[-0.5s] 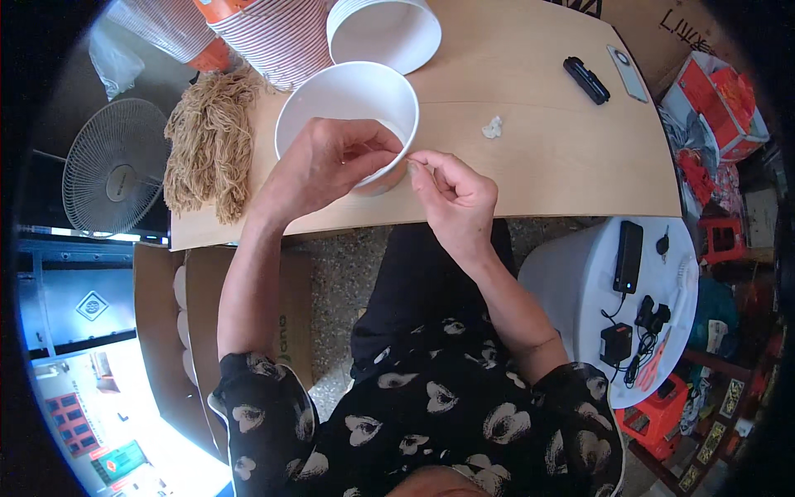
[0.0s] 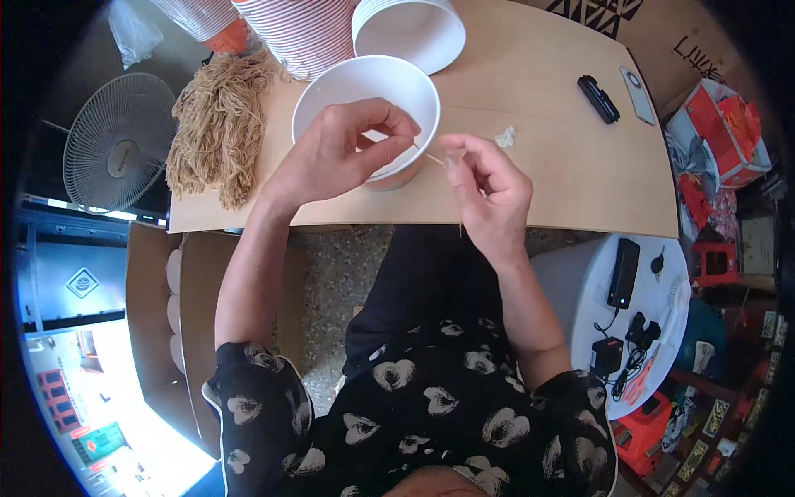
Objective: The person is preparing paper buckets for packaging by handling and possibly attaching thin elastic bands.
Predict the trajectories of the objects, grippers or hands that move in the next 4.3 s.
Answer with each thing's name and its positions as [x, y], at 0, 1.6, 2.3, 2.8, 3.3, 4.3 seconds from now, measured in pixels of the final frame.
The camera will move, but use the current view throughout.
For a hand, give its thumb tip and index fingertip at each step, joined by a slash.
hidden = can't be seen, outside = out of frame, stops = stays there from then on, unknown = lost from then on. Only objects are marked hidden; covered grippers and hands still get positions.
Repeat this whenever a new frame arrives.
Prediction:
white and orange paper bucket: [366, 119] [343, 141] [326, 144] stops
thin tan string: [432, 158] [459, 140] [474, 136] [467, 140] [463, 141] [434, 141]
left hand: [403, 144]/[403, 142] [453, 169]/[460, 147] [457, 127]/[461, 145] [451, 133]/[447, 154] [445, 129]/[451, 147] [420, 141]/[430, 111]
right hand: [446, 157]/[447, 138] [475, 131]/[467, 120] [482, 135]/[475, 129] [492, 127]/[469, 133] [479, 139]/[472, 141] [441, 134]/[438, 136]

